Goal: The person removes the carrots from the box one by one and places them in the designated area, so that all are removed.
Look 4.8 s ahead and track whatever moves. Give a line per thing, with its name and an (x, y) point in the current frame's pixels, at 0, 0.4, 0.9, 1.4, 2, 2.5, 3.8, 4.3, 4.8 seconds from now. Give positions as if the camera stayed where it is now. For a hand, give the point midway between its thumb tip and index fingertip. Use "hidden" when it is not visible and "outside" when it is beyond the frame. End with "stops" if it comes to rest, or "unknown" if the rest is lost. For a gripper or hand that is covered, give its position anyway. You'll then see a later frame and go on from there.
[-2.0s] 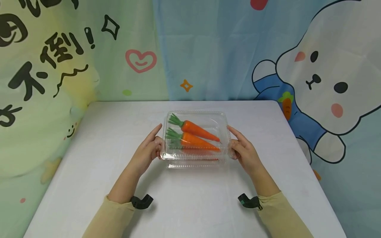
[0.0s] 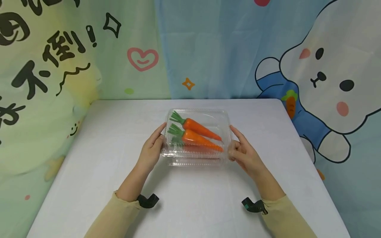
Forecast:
right hand: (234, 138) (237, 136) (239, 125) (240, 116) (236, 98) (229, 94) (225, 99) (206, 110) (200, 133)

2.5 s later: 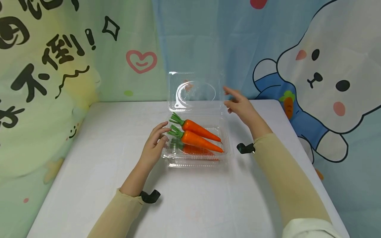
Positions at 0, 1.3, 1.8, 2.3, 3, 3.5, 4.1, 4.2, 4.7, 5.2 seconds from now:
orange toy carrot: (195, 139) (195, 139) (195, 139) (195, 139) (194, 142) (195, 142) (199, 128) (204, 122) (231, 118) (242, 131)
right hand: (228, 95) (224, 100) (204, 111) (198, 134) (196, 138) (195, 138) (201, 125) (207, 118) (232, 112) (244, 124)

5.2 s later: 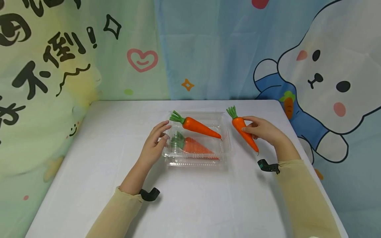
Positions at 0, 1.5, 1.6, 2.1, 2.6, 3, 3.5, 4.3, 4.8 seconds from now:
orange toy carrot: (243, 130) (240, 141) (240, 140) (244, 140) stops
right hand: (244, 123) (242, 134) (243, 134) (247, 125) (236, 108) (222, 110) (206, 116) (195, 125) (195, 124)

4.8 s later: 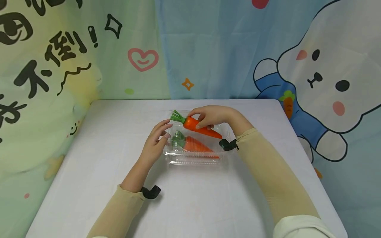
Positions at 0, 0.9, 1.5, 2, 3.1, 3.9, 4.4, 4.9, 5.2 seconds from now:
clear plastic clamshell box: (196, 134) (196, 134) (196, 134) (196, 134) (196, 134) (196, 134) (196, 133) (193, 132) (189, 129)
orange toy carrot: (196, 126) (216, 101) (245, 111) (255, 126) (255, 138) (259, 137) stops
left hand: (176, 129) (176, 129) (176, 129) (175, 129) (175, 129) (176, 129) (176, 129) (172, 128) (166, 126)
right hand: (196, 123) (219, 95) (248, 103) (259, 118) (258, 130) (260, 126) (239, 134) (229, 141) (229, 141)

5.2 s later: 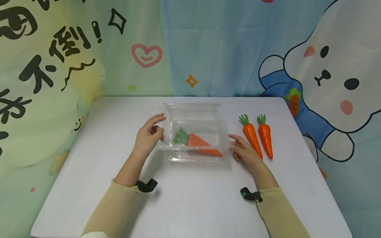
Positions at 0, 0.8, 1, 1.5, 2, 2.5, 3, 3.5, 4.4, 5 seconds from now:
clear plastic clamshell box: (192, 127) (165, 125) (158, 124) (142, 124) (138, 128) (138, 129) (134, 128) stops
left hand: (170, 123) (141, 120) (133, 120) (118, 120) (116, 124) (116, 128) (110, 121) (162, 128) (172, 134) (174, 141)

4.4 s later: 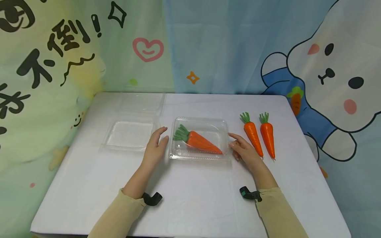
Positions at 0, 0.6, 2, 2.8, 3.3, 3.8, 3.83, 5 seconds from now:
left hand: (173, 131) (175, 139) (178, 142) (177, 138) stops

